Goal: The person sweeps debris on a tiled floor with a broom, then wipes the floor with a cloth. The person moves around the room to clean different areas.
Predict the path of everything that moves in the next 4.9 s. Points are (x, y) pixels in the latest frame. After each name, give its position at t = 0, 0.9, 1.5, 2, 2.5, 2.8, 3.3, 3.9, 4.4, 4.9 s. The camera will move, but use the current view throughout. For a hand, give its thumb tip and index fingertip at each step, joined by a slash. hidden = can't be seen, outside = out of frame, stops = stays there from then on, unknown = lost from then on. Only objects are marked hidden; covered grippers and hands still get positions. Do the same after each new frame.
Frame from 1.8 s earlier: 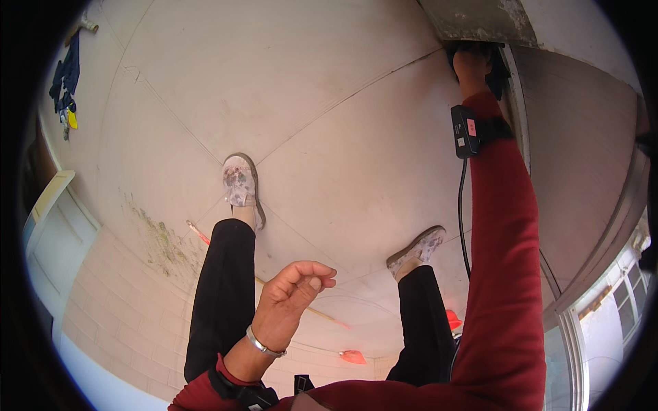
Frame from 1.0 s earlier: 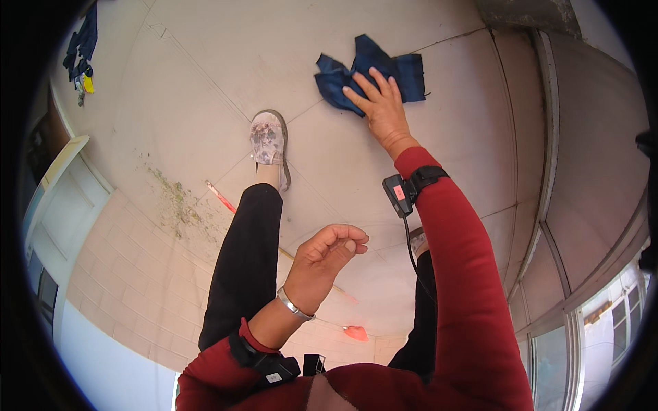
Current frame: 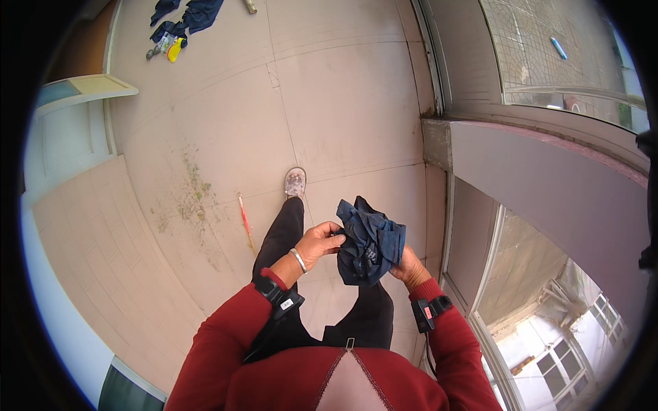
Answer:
dark blue striped cloth: (368, 242) (438, 50) (428, 50) (437, 57) (443, 61) (437, 49) (440, 32) (433, 27) (434, 52) (455, 66)
left hand: (346, 233)/(346, 230) (356, 5)/outside (355, 47)/(353, 48) (377, 41)/(380, 42) (381, 40)/(384, 40) (378, 38)/(381, 38) (376, 32)/(379, 32) (379, 35)/(382, 36) (387, 38)/(388, 39) (381, 38)/(383, 39)
right hand: (386, 233)/(374, 230) (459, 117)/(467, 120) (420, 63)/(436, 64) (428, 70)/(441, 71) (434, 73)/(445, 80) (433, 66)/(440, 66) (429, 40)/(437, 37) (427, 43)/(432, 36) (432, 77)/(434, 72) (448, 86)/(450, 86)

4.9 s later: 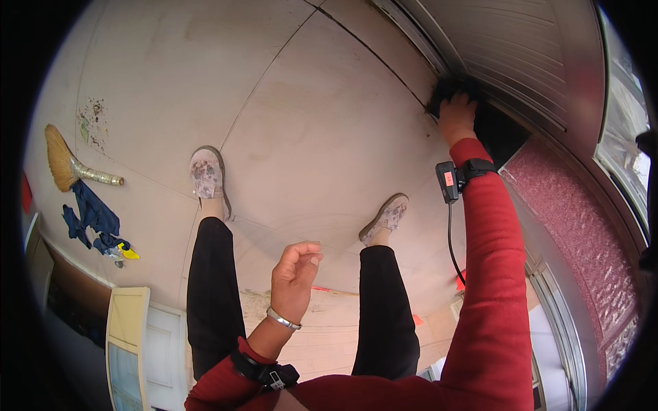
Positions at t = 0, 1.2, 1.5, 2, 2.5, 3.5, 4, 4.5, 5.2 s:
dark blue striped cloth: (450, 92) (237, 125) (344, 66) (333, 87) (269, 205) (210, 29) (287, 33) (221, 164) (73, 304)
left hand: (314, 262)/(316, 250) (251, 252)/(253, 241) (255, 253)/(258, 246) (273, 261)/(277, 254) (250, 286)/(252, 278) (178, 270)/(177, 263) (198, 268)/(199, 262) (236, 271)/(237, 262) (148, 276)/(157, 269)
right hand: (445, 114)/(447, 106) (266, 140)/(245, 127) (354, 102)/(342, 78) (347, 117)/(331, 98) (290, 214)/(275, 213) (220, 50)/(218, 27) (310, 66)/(307, 38) (250, 171)/(232, 161) (135, 286)/(148, 250)

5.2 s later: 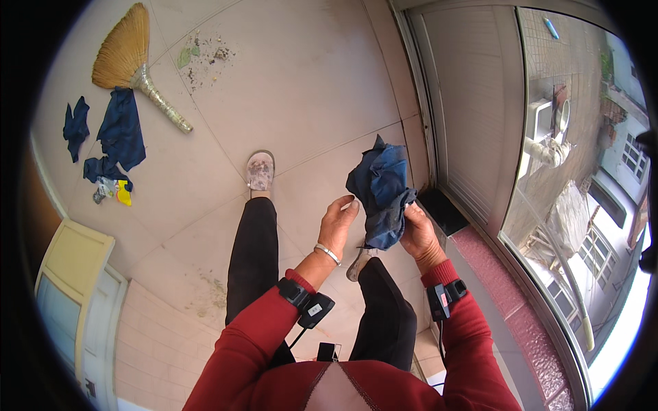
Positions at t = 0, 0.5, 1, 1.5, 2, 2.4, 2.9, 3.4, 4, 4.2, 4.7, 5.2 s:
dark blue striped cloth: (382, 190) (326, 129) (232, 176) (274, 322) (236, 308) (481, 212) (542, 156) (455, 213) (519, 237) (530, 283) (470, 292) (497, 257)
left hand: (355, 202)/(354, 201) (252, 161)/(260, 159) unknown
right hand: (406, 201)/(391, 190) (424, 139)/(414, 127) (433, 289)/(444, 286) (427, 327)/(429, 294) unknown

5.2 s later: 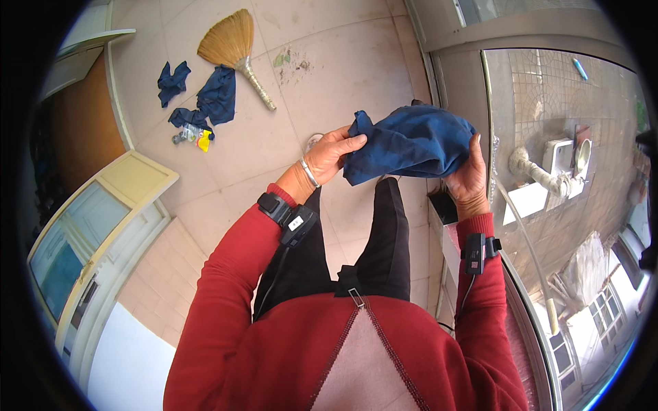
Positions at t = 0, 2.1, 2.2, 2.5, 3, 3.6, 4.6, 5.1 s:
dark blue striped cloth: (411, 144) (415, 61) (415, 61) (414, 62) (402, 23) (387, 4) (397, 1) (375, 19)
left hand: (358, 132)/(371, 133) (372, 86)/(370, 81) (368, 84)/(366, 80) (363, 65)/(365, 65) (366, 53)/(369, 54) (357, 49)/(361, 48) (363, 44)/(366, 44) (364, 46)/(367, 47)
right hand: (471, 137)/(443, 126) (426, 79)/(441, 74) (424, 76)/(439, 71) (411, 63)/(427, 64) (402, 33)/(407, 23) (382, 6)/outside (399, 10)/(400, 1) (369, 25)/(371, 14)

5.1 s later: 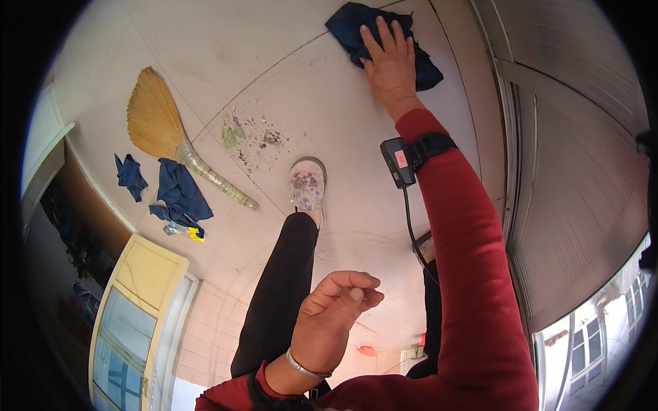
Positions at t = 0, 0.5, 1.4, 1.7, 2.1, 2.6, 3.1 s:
dark blue striped cloth: (380, 43) (467, 114) (476, 215) (429, 194) (464, 225) (496, 255) (507, 258)
left hand: (359, 293)/(369, 282) (375, 312)/(381, 305) (422, 315)/(425, 310) (416, 311)/(417, 308) (435, 313)/(434, 309) (446, 312)/(446, 309) (440, 312)/(440, 308)
right hand: (368, 57)/(365, 31) (452, 121)/(469, 102) (459, 213)/(478, 210) (428, 205)/(427, 192) (454, 233)/(466, 221) (494, 255)/(497, 254) (497, 258)/(498, 258)

